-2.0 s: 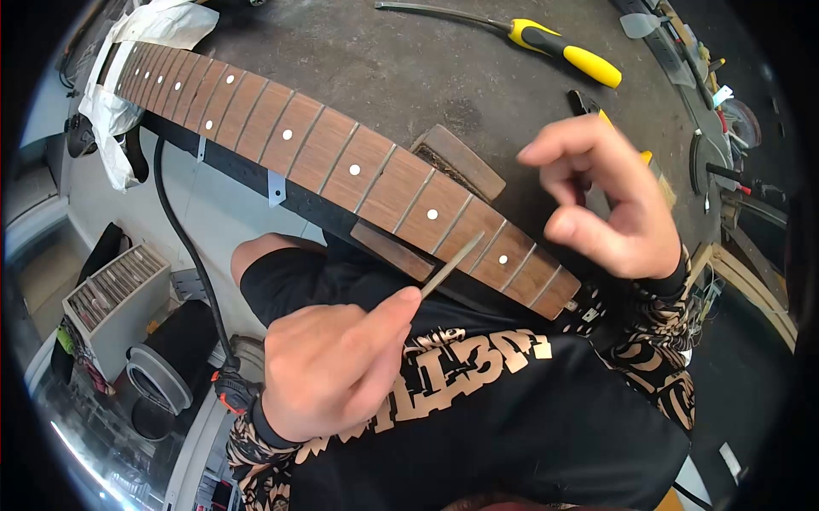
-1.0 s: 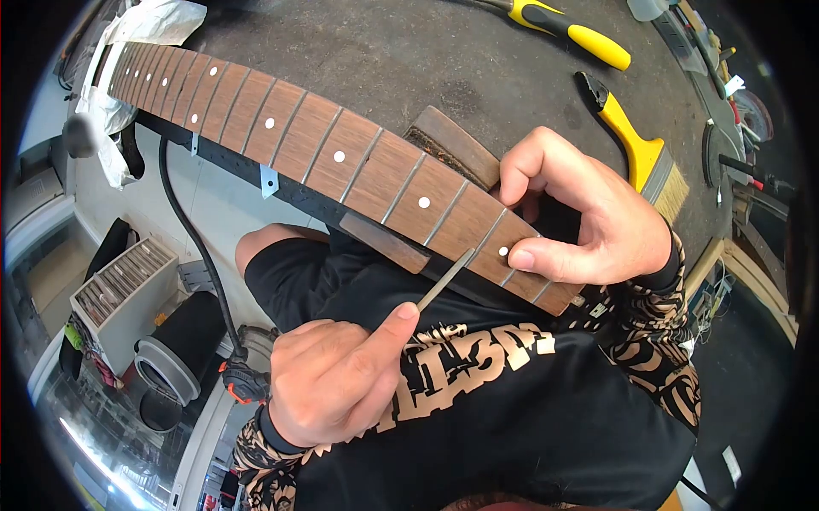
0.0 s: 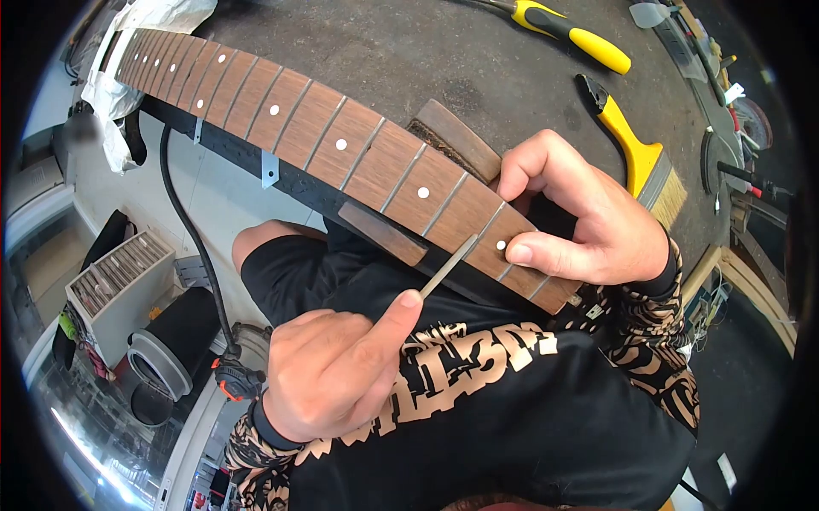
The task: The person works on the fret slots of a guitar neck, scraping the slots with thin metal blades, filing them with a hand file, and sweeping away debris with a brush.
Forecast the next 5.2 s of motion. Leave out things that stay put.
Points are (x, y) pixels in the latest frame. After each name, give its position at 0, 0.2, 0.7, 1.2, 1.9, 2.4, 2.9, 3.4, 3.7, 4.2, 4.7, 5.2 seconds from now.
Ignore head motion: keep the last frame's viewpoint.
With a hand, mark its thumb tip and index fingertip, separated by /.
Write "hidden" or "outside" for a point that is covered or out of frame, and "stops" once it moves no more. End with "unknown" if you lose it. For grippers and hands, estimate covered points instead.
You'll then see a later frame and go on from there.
small hand file with yellow-black handle: (422, 294) (427, 289) (420, 298) (425, 296) (427, 293) (428, 292) (439, 279) (425, 301) (378, 285) (225, 244) (212, 232) (235, 201)
yellow-handled paintbrush: (635, 151) (635, 151) (635, 151) (635, 151) (635, 151) (635, 151) (635, 151) (635, 151) (635, 151) (702, 172) (602, 146) (595, 57)
right hand: (504, 256)/(507, 193) (506, 255)/(507, 191) (507, 258)/(508, 191) (506, 259)/(506, 191) (506, 260)/(505, 193) (506, 258)/(505, 191) (505, 259)/(507, 190) (506, 259)/(508, 191) (584, 196)/(592, 147) (711, 135)/(711, 131) outside outside

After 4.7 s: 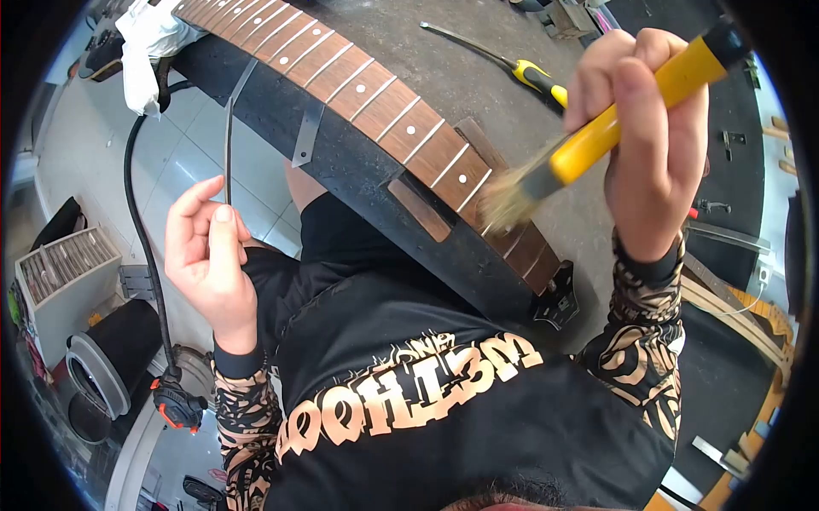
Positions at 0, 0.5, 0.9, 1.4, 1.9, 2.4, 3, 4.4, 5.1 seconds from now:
small hand file with yellow-black handle: (228, 198) (257, 174) (279, 140) (278, 130) (276, 132) (245, 238) (460, 250) (443, 271) (445, 272)
yellow-handled paintbrush: (595, 141) (581, 104) (602, 166) (570, 184) (559, 175) stops
left hand: (222, 205)/(216, 176) (249, 181)/(247, 155) (272, 154)/(272, 135) (275, 140)/(272, 125) (279, 137)/(281, 115) (243, 270)/(242, 218) (418, 290)/(464, 248) (399, 323)/(443, 268) (405, 307)/(452, 265)
right hand: (619, 71)/(618, 68) (586, 66)/(602, 59) (577, 143)/(590, 132) (544, 175)/(564, 157) (542, 166)/(552, 137) (504, 235)/(498, 165) (496, 244)/(468, 157) stops

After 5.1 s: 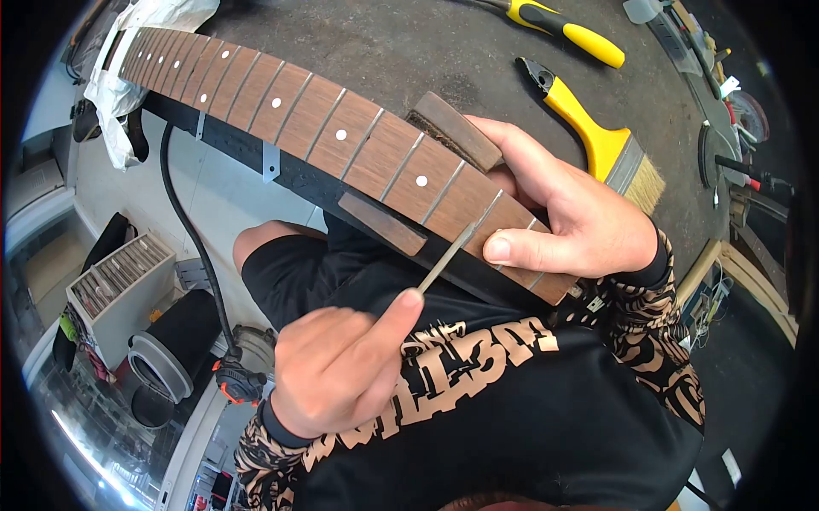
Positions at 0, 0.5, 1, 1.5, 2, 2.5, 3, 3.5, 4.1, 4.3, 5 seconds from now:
small hand file with yellow-black handle: (421, 290) (237, 263) (221, 115) (215, 117) (222, 122) stops
yellow-handled paintbrush: (598, 138) (598, 138) (733, 137) (561, 159) (611, 34) (597, 121) (605, 100) stops
thin flat metal blade: (271, 156) (271, 156) (271, 156) (271, 156) (264, 145) (270, 166) (226, 261) (466, 212) (473, 230) (468, 224) (471, 220)
left hand: (384, 324)/(421, 288) (246, 298)/(220, 258) (218, 144)/(217, 129) (213, 137)/(190, 131) (275, 159)/(257, 172) (282, 193)/(273, 189) (236, 314)/(235, 309) (423, 246)/(439, 232) (444, 256)/(452, 244) (437, 248)/(446, 237) (441, 245)/(448, 236)
right hand: (483, 252)/(459, 138) (583, 150)/(596, 84) (755, 91)/(725, 43) (626, 70)/outside (598, 3)/outside (580, 105)/(589, 75) (573, 108)/(561, 59) (497, 195)/(474, 170) (505, 207)/(493, 198) (500, 200)/(490, 187) (498, 197)/(498, 182)

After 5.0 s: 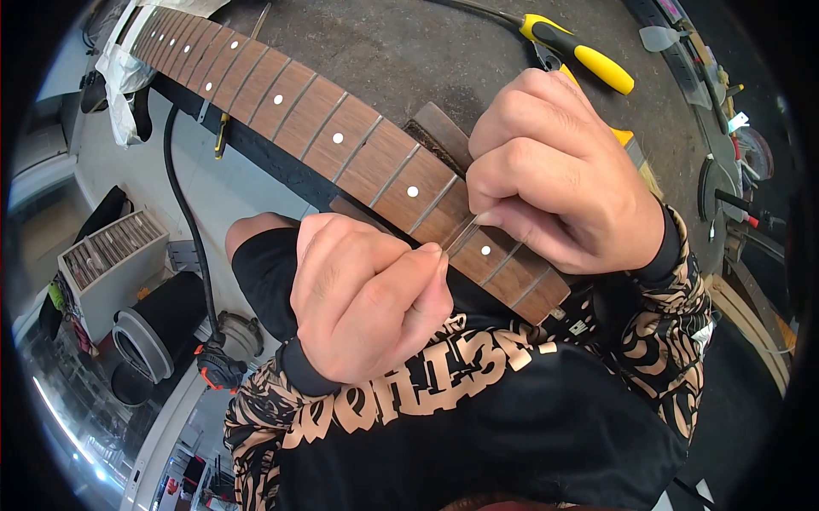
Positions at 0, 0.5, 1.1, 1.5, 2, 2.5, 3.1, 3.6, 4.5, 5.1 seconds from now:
left hand: (429, 256)/(435, 248) (431, 254)/(436, 249) (436, 252)/(438, 251) (431, 249)/(435, 250) (443, 259)/(447, 256) (435, 254)/(442, 251) (437, 252)/(442, 253) (430, 241)/(439, 252) (431, 263)/(438, 266) (424, 258)/(432, 269)
right hand: (490, 214)/(490, 200) (487, 212)/(491, 201) (490, 211)/(493, 200) (490, 207)/(495, 201) (494, 220)/(500, 212) (485, 213)/(495, 203) (483, 216)/(493, 204) (480, 212)/(490, 202) (480, 229)/(484, 214) (478, 228)/(482, 212)

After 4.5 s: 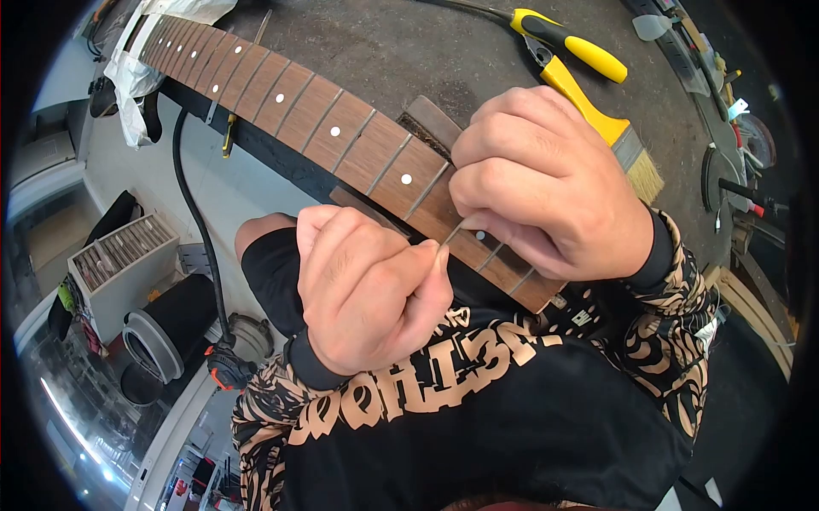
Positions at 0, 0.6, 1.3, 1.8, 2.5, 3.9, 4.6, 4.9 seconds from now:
thin flat metal blade: (453, 233) (446, 231) (444, 214) (295, 135) (233, 117) (434, 185) (433, 186) (441, 197)
left hand: (428, 250)/(431, 250) (420, 245)/(425, 253) (421, 232)/(423, 241) (288, 179)/(271, 193) (229, 162)/(215, 158) (402, 213)/(410, 207) (409, 219)/(410, 210) (411, 223)/(416, 215)
right hand: (473, 215)/(474, 198) (471, 214)/(471, 197) (470, 200)/(464, 183) (532, 80)/(521, 49) (509, 60)/(503, 29) (463, 175)/(457, 148) (462, 171)/(463, 152) (470, 175)/(473, 157)

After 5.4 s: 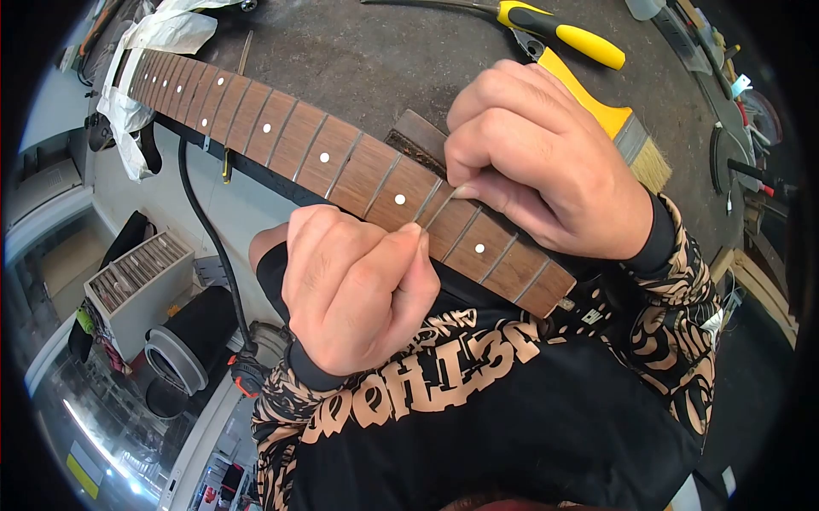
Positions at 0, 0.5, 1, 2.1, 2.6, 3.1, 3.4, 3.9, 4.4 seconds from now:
yellow-handled paintbrush: (598, 110) (598, 110) (598, 110) (585, 109) (515, 4) (564, 80) (544, 110) stops
thin flat metal blade: (439, 212) (441, 215) (442, 213) (200, 184) (176, 193) (212, 188) (339, 170) (353, 150) (456, 53)
left hand: (413, 238)/(414, 234) (412, 239)/(414, 235) (412, 238)/(414, 234) (196, 235)/(195, 222) (180, 245)/(186, 219) (210, 230)/(212, 225) (324, 207)/(300, 210) (345, 188)/(327, 179) (210, 157)/(198, 153)
right hand: (468, 186)/(466, 171) (470, 187)/(470, 173) (468, 186)/(466, 171) (580, 123)/(601, 97) unknown

